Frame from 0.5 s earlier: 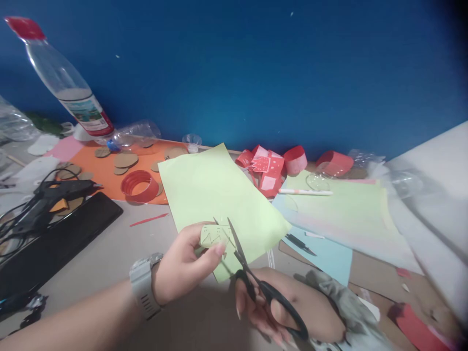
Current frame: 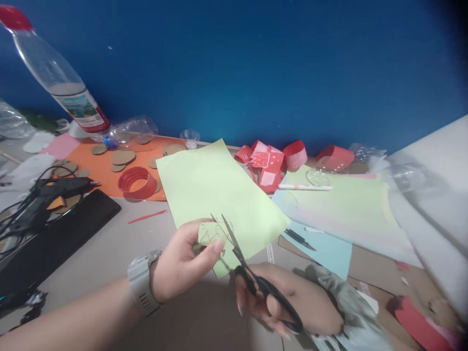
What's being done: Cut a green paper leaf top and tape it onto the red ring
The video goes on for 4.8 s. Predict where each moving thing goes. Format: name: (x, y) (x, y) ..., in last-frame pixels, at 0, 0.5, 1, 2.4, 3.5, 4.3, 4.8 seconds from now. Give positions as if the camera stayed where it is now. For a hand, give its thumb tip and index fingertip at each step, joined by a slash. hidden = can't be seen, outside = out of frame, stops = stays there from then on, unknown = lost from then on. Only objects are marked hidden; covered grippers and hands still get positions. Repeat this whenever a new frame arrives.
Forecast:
right hand: (258, 309)/(241, 309) (262, 309)/(244, 310) (266, 305)/(244, 309) (259, 296)/(245, 306) (257, 299)/(243, 307) stops

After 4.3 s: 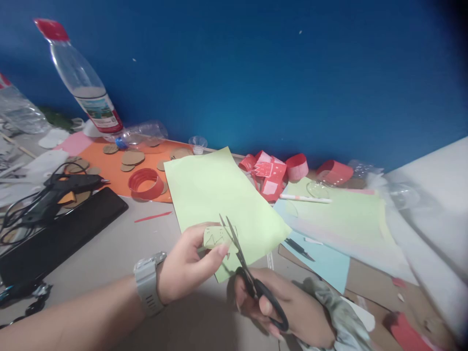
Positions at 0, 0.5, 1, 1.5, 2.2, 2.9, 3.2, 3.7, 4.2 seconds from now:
left hand: (229, 241)/(219, 259) (229, 239)/(219, 258) (229, 239)/(220, 258) (227, 241)/(218, 259) (228, 240)/(218, 257) (229, 240)/(218, 257) (228, 241)/(218, 259) (228, 238)/(220, 257) (231, 235)/(224, 250)
right hand: (261, 303)/(241, 308) (262, 304)/(243, 309) (261, 301)/(244, 309) (260, 301)/(243, 307) (256, 298)/(242, 308) (255, 297)/(246, 308) (256, 298)/(246, 309) (259, 305)/(243, 309) (252, 302)/(238, 302)

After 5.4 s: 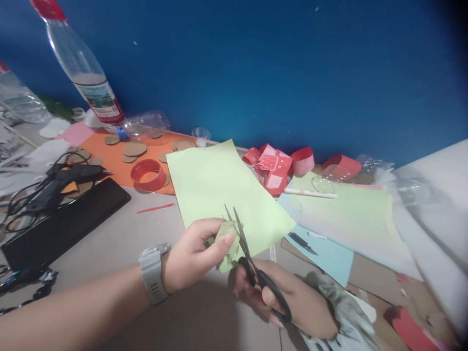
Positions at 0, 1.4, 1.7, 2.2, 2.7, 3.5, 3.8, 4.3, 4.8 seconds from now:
right hand: (263, 290)/(237, 294) (257, 299)/(240, 294) (257, 297)/(240, 293) (261, 283)/(238, 292) (264, 280)/(241, 292) (264, 284)/(245, 295) stops

